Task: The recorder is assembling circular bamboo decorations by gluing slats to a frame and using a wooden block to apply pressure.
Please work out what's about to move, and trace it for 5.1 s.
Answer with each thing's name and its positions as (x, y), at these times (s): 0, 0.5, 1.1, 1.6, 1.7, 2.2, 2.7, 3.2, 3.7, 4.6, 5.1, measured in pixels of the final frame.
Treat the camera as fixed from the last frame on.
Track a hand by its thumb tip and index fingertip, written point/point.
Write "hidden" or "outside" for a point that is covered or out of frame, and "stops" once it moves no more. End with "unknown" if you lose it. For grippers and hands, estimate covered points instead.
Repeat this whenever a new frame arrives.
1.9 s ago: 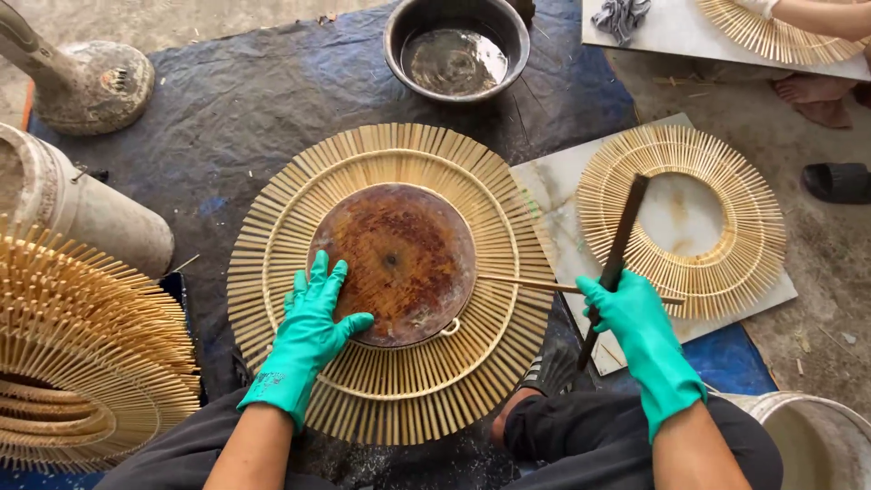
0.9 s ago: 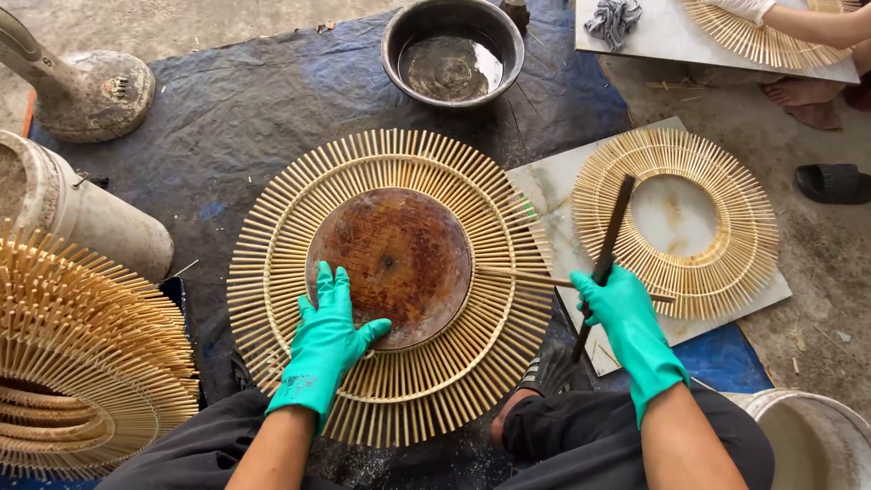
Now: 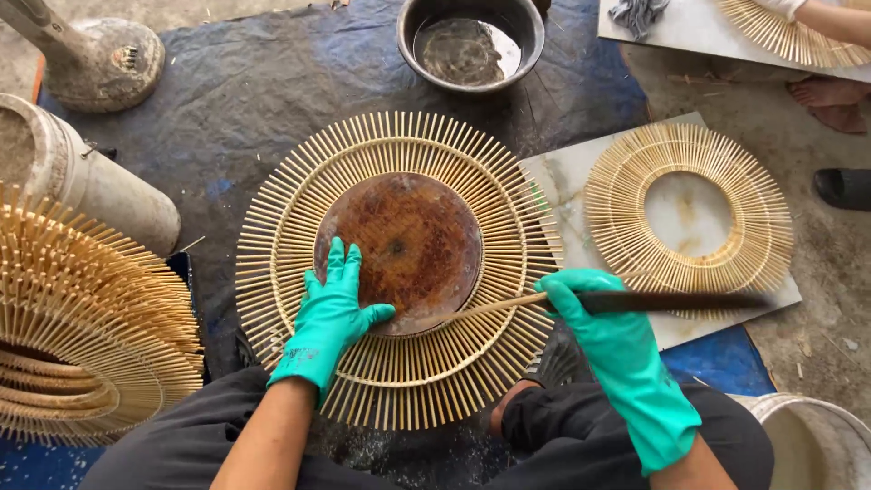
long dark metal knife: (646, 301) (663, 243) (617, 265) (672, 263) (641, 253) (669, 240) (614, 259) (639, 244) (617, 248) (612, 252) (610, 255)
thin bamboo stick: (524, 301) (599, 268) (585, 286) (576, 260) (527, 278) (599, 262) (580, 280) (598, 266) (583, 271) stops
right hand: (551, 296)/(546, 290) (612, 260)/(614, 270) (587, 277)/(597, 293) (586, 258)/(575, 254) (565, 268)/(559, 262) (612, 256)/(615, 263) (584, 269)/(593, 282) (601, 256)/(606, 269) (585, 262)/(597, 275) stops

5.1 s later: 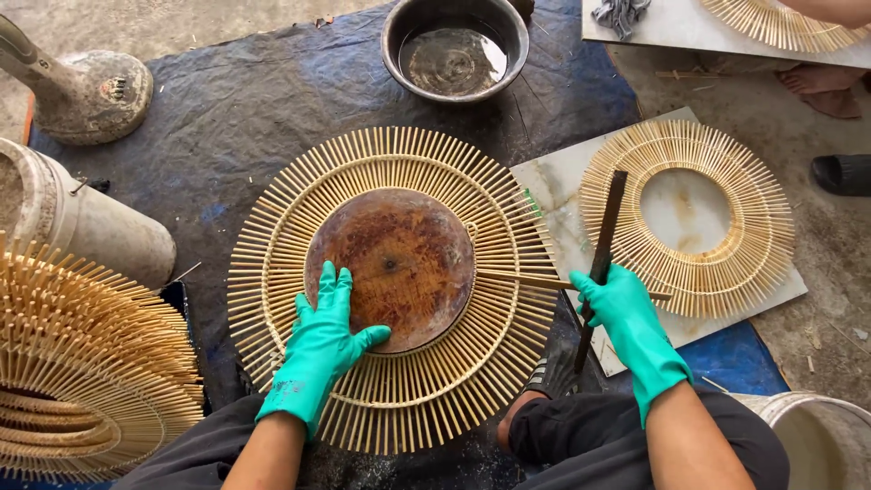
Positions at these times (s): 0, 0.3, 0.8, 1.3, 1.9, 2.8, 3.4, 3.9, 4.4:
long dark metal knife: (602, 264) (599, 266) (617, 258) (608, 283) (564, 389) (627, 264) (612, 319) (574, 390) (643, 281)
thin bamboo stick: (572, 284) (571, 289) (583, 279) (573, 288) (544, 395) (591, 278) (569, 297) (554, 397) (580, 294)
left hand: (389, 333)/(343, 268) (383, 333)/(343, 265) (379, 331)/(341, 266) (376, 333)/(342, 265) (375, 331)/(337, 266) (378, 333)/(336, 270) (380, 332)/(339, 269) (362, 322)/(338, 270) (375, 321)/(338, 272)
right hand: (576, 273)/(583, 286) (573, 280)/(585, 295) (588, 268)/(597, 280) (587, 273)/(594, 272) (566, 365)/(551, 361) (589, 275)/(636, 229) (597, 295)/(617, 264) (569, 375)/(563, 356) (595, 296)/(621, 270)

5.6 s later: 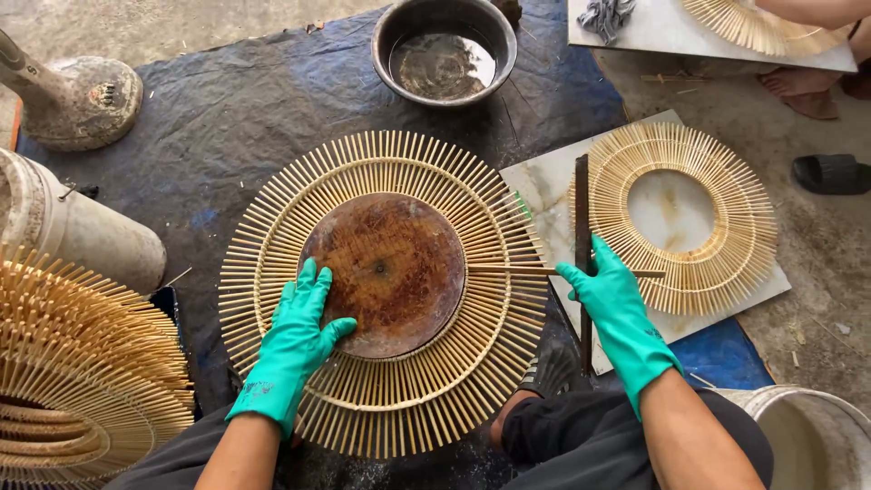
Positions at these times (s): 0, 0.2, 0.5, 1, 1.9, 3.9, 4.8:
large bamboo spoke ring on a round wooden disc: (381, 275) (383, 275) (376, 273) (376, 277) (383, 269) (399, 289) outside
long dark metal knife: (584, 259) (608, 259) (681, 386) (631, 385) (594, 258) (599, 255) hidden
thin bamboo stick: (565, 271) (579, 267) (557, 344) (492, 379) (575, 277) hidden hidden
left hand: (352, 326)/(325, 269) (348, 319)/(333, 273) (381, 327)/(324, 287) (391, 347)/(334, 293) (378, 334)/(326, 284) (249, 350)/(260, 347) outside/(765, 472)
right hand: (560, 268)/(586, 234) (584, 263)/(599, 241) (591, 335)/(584, 304) (513, 371)/(506, 355) (569, 270)/(580, 281) (595, 277)/(593, 273) (723, 282)/(672, 304)

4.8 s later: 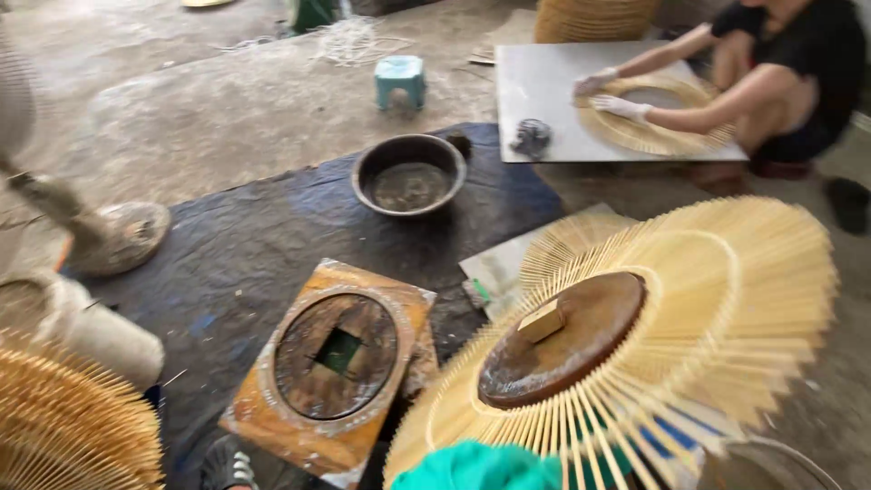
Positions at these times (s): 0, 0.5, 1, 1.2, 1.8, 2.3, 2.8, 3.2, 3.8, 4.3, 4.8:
large bamboo spoke ring on a round wooden disc: (572, 340) (563, 343) (482, 312) (394, 313) (341, 347) (334, 348) (334, 351) (322, 348) stops
long dark metal knife: hidden hidden hidden (595, 256) (517, 311) (436, 354) (429, 362) (500, 418) (505, 420) (509, 418) (502, 410)
left hand: (517, 448)/(500, 411) (537, 398)/(505, 326) (474, 303)/(451, 278) (397, 306)/(378, 282) (369, 373)/(327, 328) (361, 409)/(300, 361) (349, 415)/(299, 360) (348, 373)/(294, 330) (346, 376)/(301, 327) (340, 383)/(299, 327) (338, 389)/(306, 329)
right hand: (571, 315)/(543, 339) (656, 325)/(624, 336) (633, 283)/(604, 293) (613, 282)/(588, 290) (501, 307)/(520, 278) (434, 371)/(438, 333) (437, 378)/(437, 348) (496, 389)/(495, 374) (495, 400)/(495, 383) (500, 396)/(500, 380) (496, 388)/(495, 374)

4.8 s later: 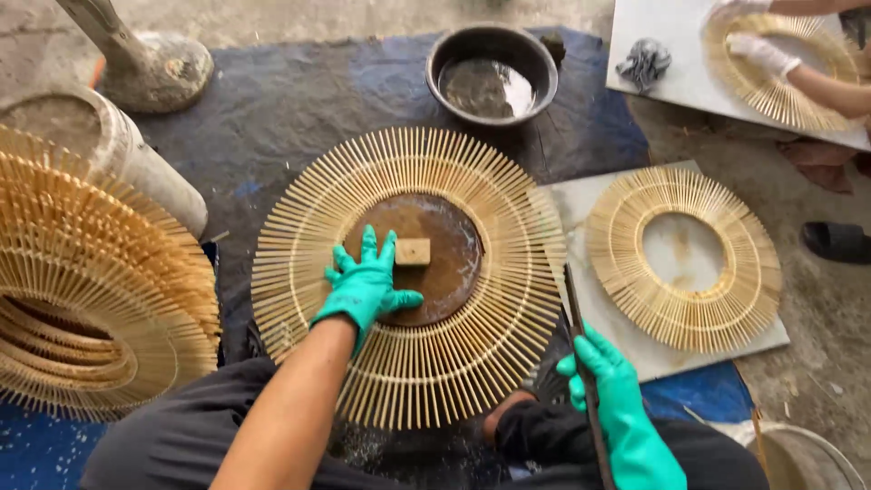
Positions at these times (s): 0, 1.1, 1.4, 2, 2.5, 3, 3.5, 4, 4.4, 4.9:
long dark metal knife: (584, 367) (586, 373) (582, 366) (587, 363) (584, 365) (588, 378) (596, 371) (581, 386) (583, 378) (589, 373)
left hand: (420, 308)/(390, 237) (424, 297)/(391, 231) (423, 300)/(395, 233) (415, 304)/(399, 232) (431, 297)/(399, 230) (428, 298)/(397, 230) (430, 296)/(396, 230) (430, 290)/(392, 227) (430, 294)/(395, 230) (425, 299)/(402, 229)
right hand: (586, 345)/(579, 330) (581, 347)/(576, 332) (583, 345)/(581, 329) (584, 337)/(581, 323) (581, 338)/(578, 322) (592, 363)/(586, 345) (592, 355)/(583, 339) (583, 378)/(578, 358) (586, 369)/(582, 348) (588, 358)/(583, 338)

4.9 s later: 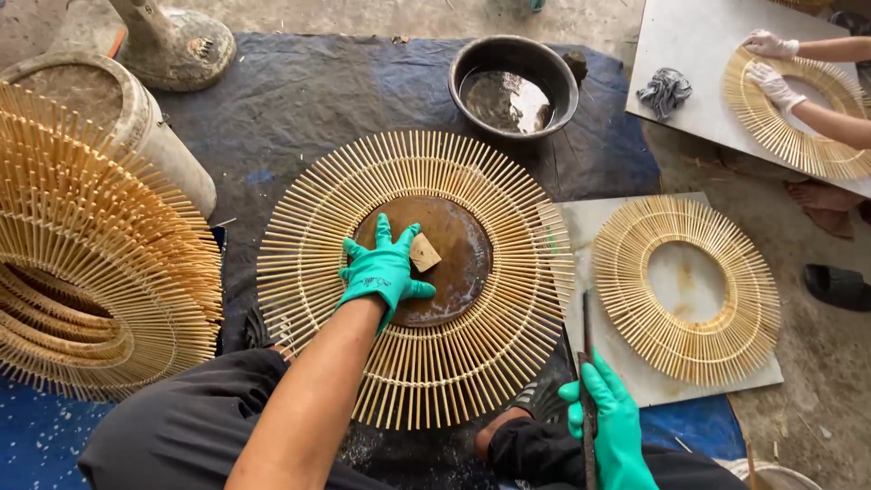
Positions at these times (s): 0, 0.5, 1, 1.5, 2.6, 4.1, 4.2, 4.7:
long dark metal knife: (588, 384) (587, 383) (580, 385) (582, 378) (582, 383) (579, 370) (586, 370) (574, 371)
left hand: (432, 296)/(415, 224) (425, 295)/(409, 218) (437, 292)/(398, 222) (431, 293)/(407, 220) (427, 292)/(396, 217) (422, 297)/(410, 222) (421, 293)/(408, 222) (432, 295)/(397, 226)

